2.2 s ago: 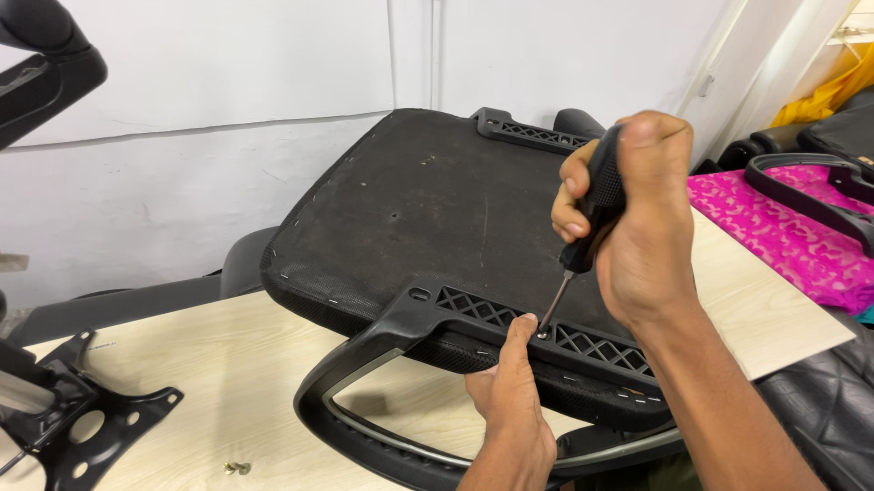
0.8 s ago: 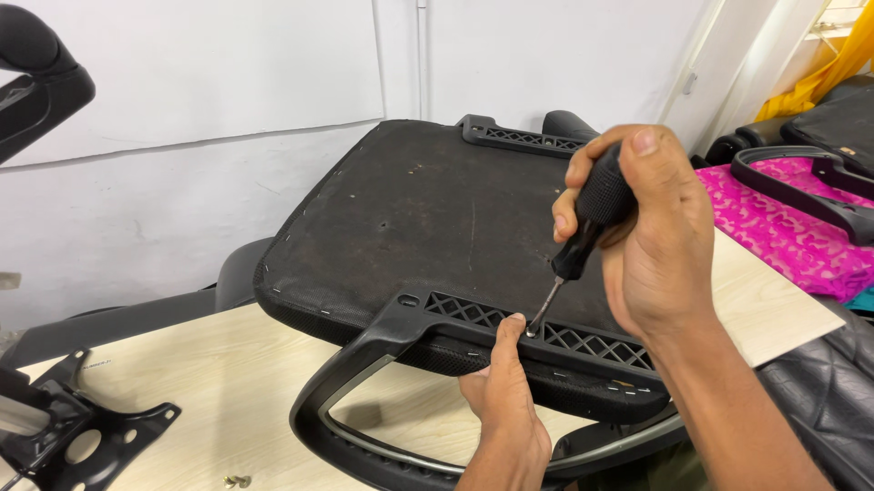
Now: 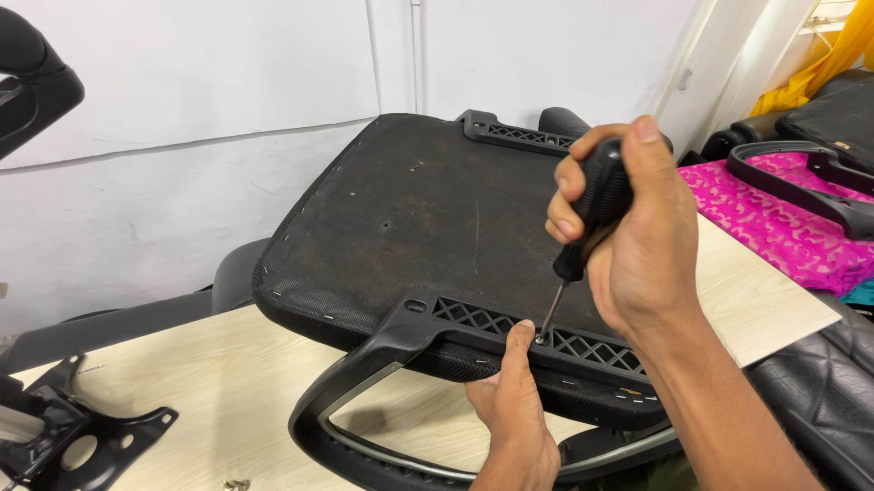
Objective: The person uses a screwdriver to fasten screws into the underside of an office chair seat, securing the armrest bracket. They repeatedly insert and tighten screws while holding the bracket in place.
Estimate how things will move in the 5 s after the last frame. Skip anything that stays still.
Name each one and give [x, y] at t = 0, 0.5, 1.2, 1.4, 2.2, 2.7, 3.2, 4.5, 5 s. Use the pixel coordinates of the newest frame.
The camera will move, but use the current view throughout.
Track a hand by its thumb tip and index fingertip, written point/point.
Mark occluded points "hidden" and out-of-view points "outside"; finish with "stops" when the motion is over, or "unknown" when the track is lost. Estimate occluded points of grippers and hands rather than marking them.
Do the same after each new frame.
black-handled screwdriver: [580, 240] [597, 243] [687, 223] [637, 230] hidden hidden hidden [509, 278] [507, 280]
black chair seat with armrests: [468, 255] [466, 257] [471, 262] [473, 265] [507, 271] [524, 264] [554, 280] [546, 294] [548, 291]
silver screw: [539, 338] [540, 341] [547, 352] [547, 352] [547, 352] [547, 352] [547, 352] [469, 399] [475, 398]
left hand: [529, 324]/[502, 355] [528, 320]/[496, 350] [531, 330]/[499, 364] [529, 328]/[498, 351] [536, 340]/[500, 331] [518, 344]/[496, 350] [488, 347]/[471, 362] [460, 344]/[459, 365] [462, 341]/[443, 372]
right hand: [649, 124]/[584, 160] [680, 138]/[599, 177] [606, 164]/[621, 167] [589, 237]/[614, 225] [559, 167]/[568, 141] [601, 169]/[637, 172] [650, 202]/[685, 198] [525, 136]/[506, 154] [513, 142]/[500, 154]

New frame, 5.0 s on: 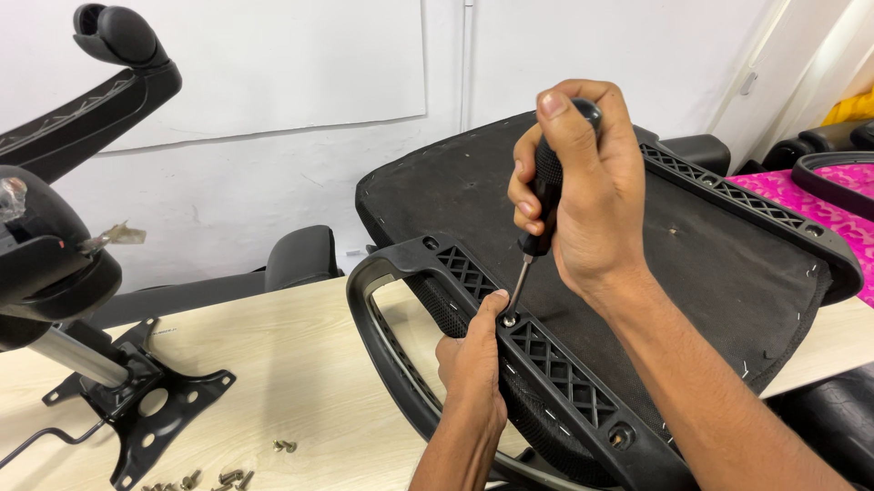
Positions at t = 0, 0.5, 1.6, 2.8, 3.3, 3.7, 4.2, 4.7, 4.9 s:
black-handled screwdriver: [542, 218] [528, 221] [541, 216] [539, 220] [531, 221] [519, 222] [536, 223] [527, 223] [535, 220]
right hand: [554, 99]/[543, 115] [560, 115]/[535, 119] [609, 94]/[523, 123] [620, 113]/[537, 126] [589, 109]/[541, 141] [585, 120]/[505, 147] [608, 101]/[523, 130] [574, 108]/[530, 133] [602, 106]/[525, 122]

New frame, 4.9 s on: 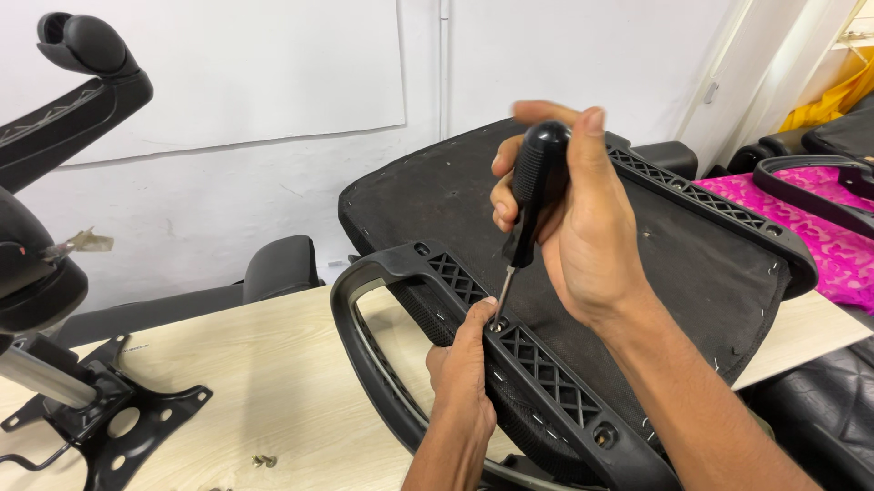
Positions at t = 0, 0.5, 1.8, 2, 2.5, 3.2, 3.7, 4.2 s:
black-handled screwdriver: [526, 225] [525, 231] [522, 229] [534, 229] [521, 232] [529, 230] [548, 222] [536, 229]
left hand: [490, 304]/[475, 339] [489, 306]/[486, 326] [492, 304]/[476, 339] [493, 305]/[478, 338] [492, 306]/[485, 333] stops
right hand: [589, 114]/[514, 129] [609, 108]/[518, 134] [575, 134]/[522, 151] [596, 126]/[516, 140] [552, 146]/[526, 144] [582, 128]/[530, 132] [628, 109]/[545, 132] [608, 122]/[530, 141]

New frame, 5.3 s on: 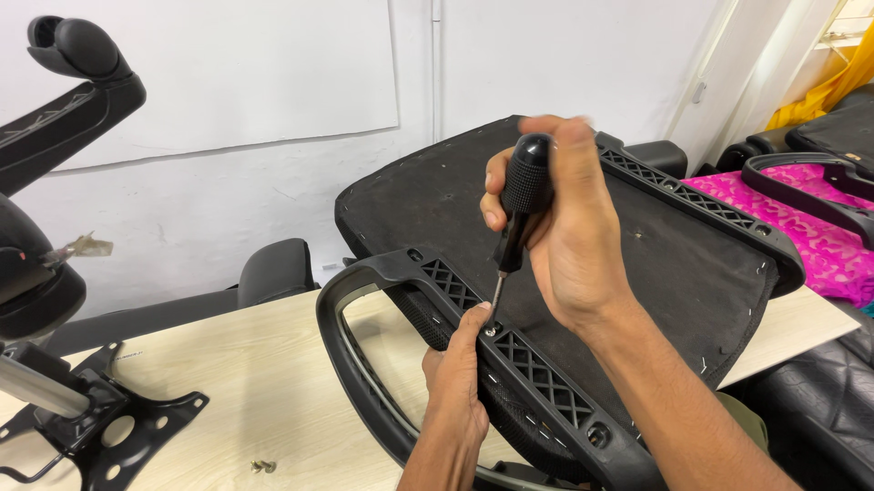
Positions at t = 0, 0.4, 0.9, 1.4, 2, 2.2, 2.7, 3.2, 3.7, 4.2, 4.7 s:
black-handled screwdriver: [516, 233] [512, 240] [501, 242] [496, 240] [576, 244] [589, 242] [589, 275] [585, 286] [576, 303] [600, 313] [602, 327]
right hand: [577, 121]/[502, 140] [608, 131]/[498, 155] [578, 146]/[483, 179] [544, 138]/[496, 169] [643, 124]/[607, 164] [687, 128]/[643, 165] [680, 193]/[653, 219] [666, 212]/[655, 235] [486, 307]/[490, 297] [496, 320]/[515, 327] [502, 319]/[518, 333]

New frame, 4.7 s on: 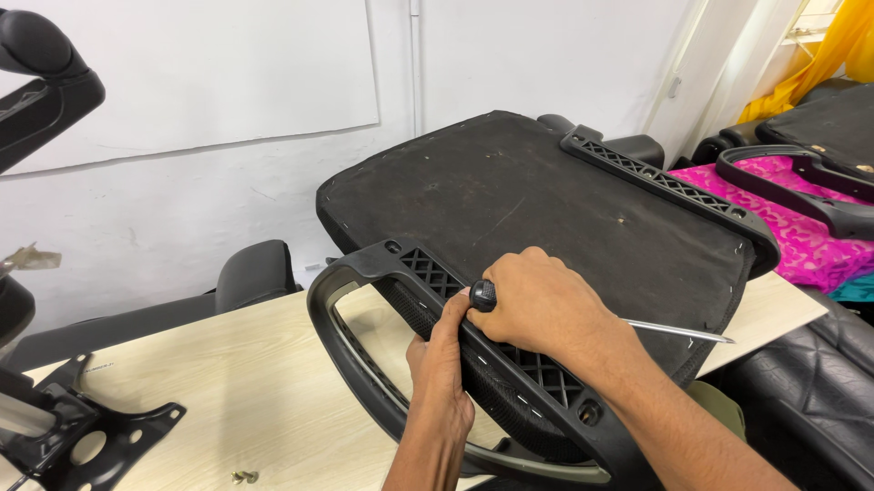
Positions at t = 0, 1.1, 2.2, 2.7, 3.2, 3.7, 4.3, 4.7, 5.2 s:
black-handled screwdriver: [587, 315] [593, 336] [596, 338] [593, 337] [594, 329] [600, 337] [596, 343] [603, 346] [595, 322]

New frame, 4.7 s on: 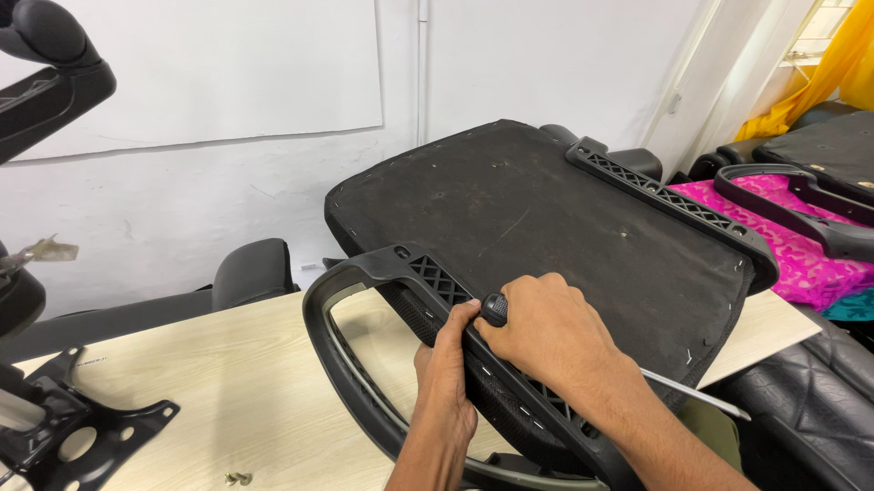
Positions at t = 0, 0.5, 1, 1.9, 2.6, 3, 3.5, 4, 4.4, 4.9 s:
black-handled screwdriver: [606, 356] [599, 332] [611, 337] [610, 358] [610, 352] [596, 350] [601, 347] [599, 342] stops

